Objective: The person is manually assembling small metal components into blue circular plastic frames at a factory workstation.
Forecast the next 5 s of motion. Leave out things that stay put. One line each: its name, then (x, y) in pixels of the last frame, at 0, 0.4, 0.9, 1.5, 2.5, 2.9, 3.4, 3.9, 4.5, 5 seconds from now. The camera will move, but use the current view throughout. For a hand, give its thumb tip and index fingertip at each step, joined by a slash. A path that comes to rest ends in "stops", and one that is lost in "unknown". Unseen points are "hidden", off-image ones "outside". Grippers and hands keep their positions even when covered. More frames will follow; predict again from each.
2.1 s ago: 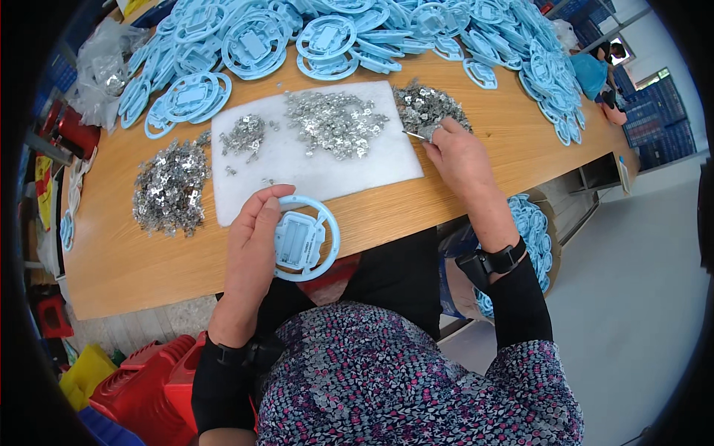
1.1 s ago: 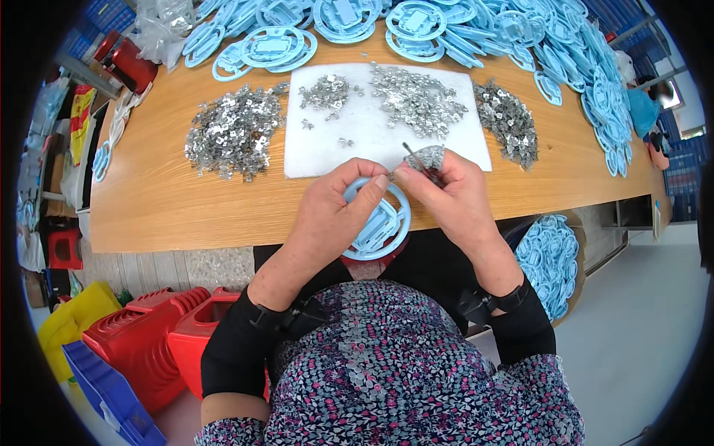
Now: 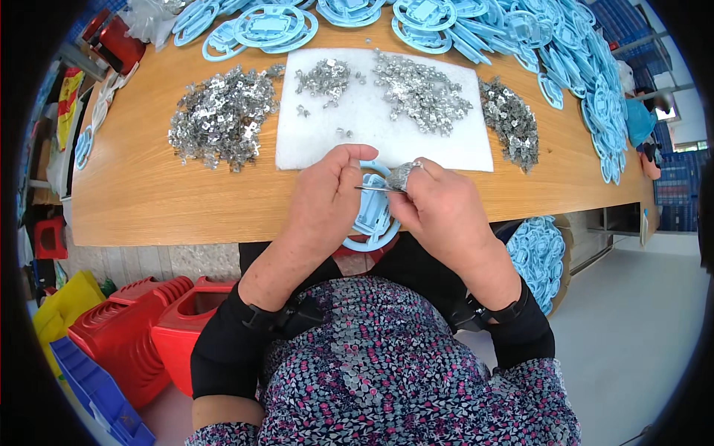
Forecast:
light blue circular plastic frame: (367, 207) (369, 208) (381, 220) (399, 207) (318, 217) (327, 220) (327, 221) (327, 217) (323, 221) (327, 212)
small screwdriver: (386, 190) (423, 178) hidden hidden (414, 140) (364, 125) (306, 106) (427, 98) (402, 117) (389, 159)
left hand: (352, 162)/(369, 157) (352, 165)/(370, 159) (369, 210)/(379, 169) (377, 194)/(405, 178) (297, 185)/(316, 169) (303, 182)/(320, 173) (302, 182)/(320, 173) (300, 180)/(318, 174) (295, 180)/(314, 176) (301, 177)/(316, 165)
right hand: (394, 196)/(411, 189) (405, 183)/(417, 179) (413, 192)/(399, 189) (411, 176)/(426, 156) (392, 148)/(396, 135) (361, 139)/(378, 132) (300, 118)/(324, 107) (411, 106)/(410, 97) (402, 124)/(425, 126) (365, 171)/(376, 165)

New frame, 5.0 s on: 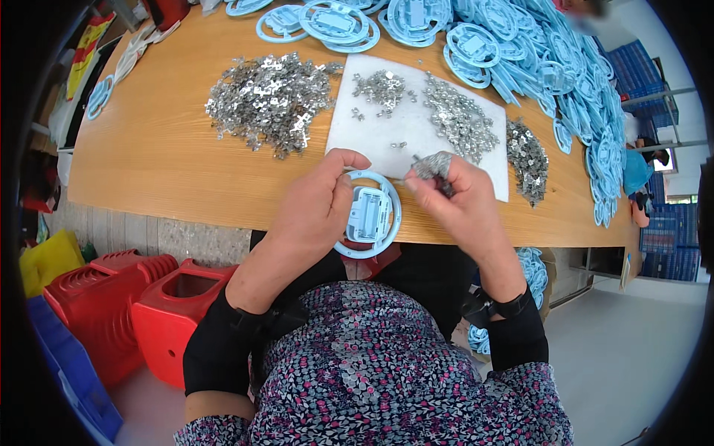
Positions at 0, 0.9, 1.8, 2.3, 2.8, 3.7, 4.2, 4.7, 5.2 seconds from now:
light blue circular plastic frame: (365, 214) (364, 216) (361, 218) (362, 216) (367, 214) (371, 210) (381, 211) (383, 205) (385, 207)
small screwdriver: (433, 175) hidden hidden hidden (379, 198) (421, 186) (443, 180) (402, 192) (417, 186)
left hand: (346, 176)/(360, 168) (347, 175)/(361, 166) (349, 173)/(365, 167) (350, 172)/(365, 166) (362, 199)/(367, 167) (365, 204)/(361, 165) (379, 208)/(374, 164) (381, 199)/(376, 161) (385, 201)/(376, 162)
right hand: (410, 182)/(418, 178) (400, 210)/(407, 206) (397, 228)/(385, 206) (394, 222)/(377, 195) (411, 219)/(421, 219) (405, 197)/(403, 191) (438, 192)/(433, 176) (425, 214)/(429, 206) (423, 209)/(422, 201)

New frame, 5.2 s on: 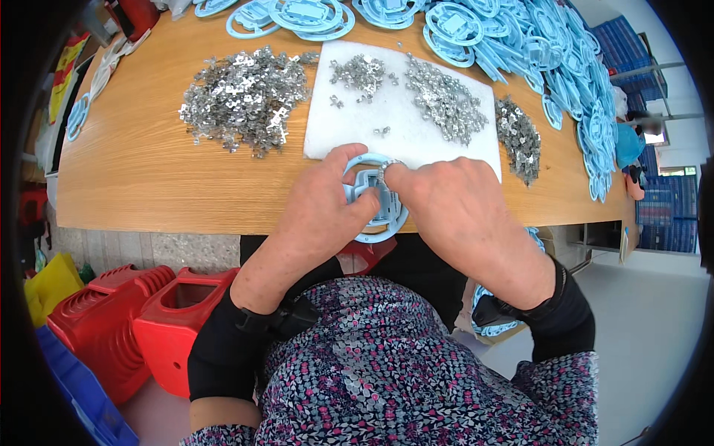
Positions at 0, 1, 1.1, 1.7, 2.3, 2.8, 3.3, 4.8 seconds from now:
light blue circular plastic frame: (374, 198) (403, 212) (365, 198) (387, 213) (421, 196) (420, 188) (405, 201) (530, 279)
small screwdriver: (406, 174) (439, 160) (448, 162) (451, 168) (466, 167) (477, 165) (455, 168) hidden
left hand: (373, 193)/(360, 152) (380, 196)/(393, 168) (374, 186)/(395, 172) (400, 194)/(425, 173) (419, 185)/(420, 170) (416, 175)/(420, 156) (421, 199)/(415, 155) (469, 177)/(452, 174)
right hand: (414, 197)/(412, 190) (434, 189)/(416, 190) (440, 175)/(425, 162) (428, 191)/(415, 182) (459, 189)/(448, 177) (466, 178)/(451, 176) (446, 184)/(429, 183) (541, 291)/(535, 293)

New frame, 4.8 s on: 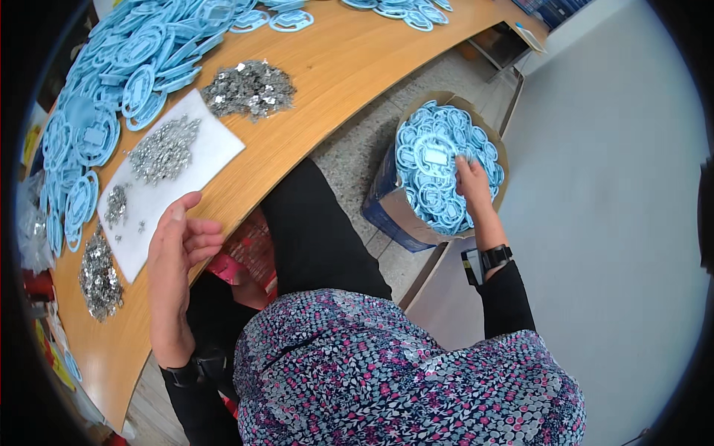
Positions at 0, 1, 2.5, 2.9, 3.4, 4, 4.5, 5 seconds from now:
small screwdriver: hidden hidden (157, 207) (142, 232) (145, 231) (166, 248) (164, 232) hidden
light blue circular plastic frame: hidden hidden (153, 291) (153, 283) (156, 281) (170, 273) stops
small metal spring contact: (142, 227) (142, 227) (142, 227) (134, 250) (143, 255) hidden hidden hidden
left hand: (175, 206)/(196, 199) (80, 128)/(73, 125) (127, 288)/(131, 272) (129, 266)/(137, 255) (138, 259)/(143, 259) (143, 255)/(150, 244) (151, 260)/(150, 245) (144, 259)/(151, 244)
right hand: (458, 157)/(455, 164) (226, 204)/(218, 194) (155, 219)/(165, 206) (142, 246)/(146, 232) (145, 250)/(158, 235) (171, 253)/(171, 241) (171, 240)/(178, 231) (183, 248)/(186, 242)

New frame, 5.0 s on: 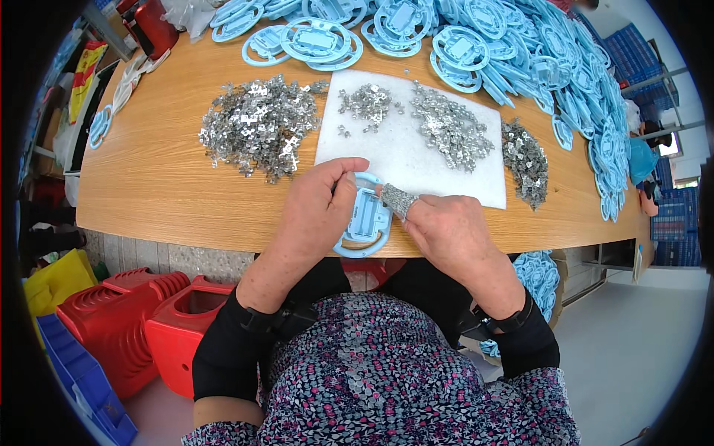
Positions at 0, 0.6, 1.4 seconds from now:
right hand: (408, 219)/(416, 219) (407, 215)/(410, 213) (431, 199)/(410, 192)

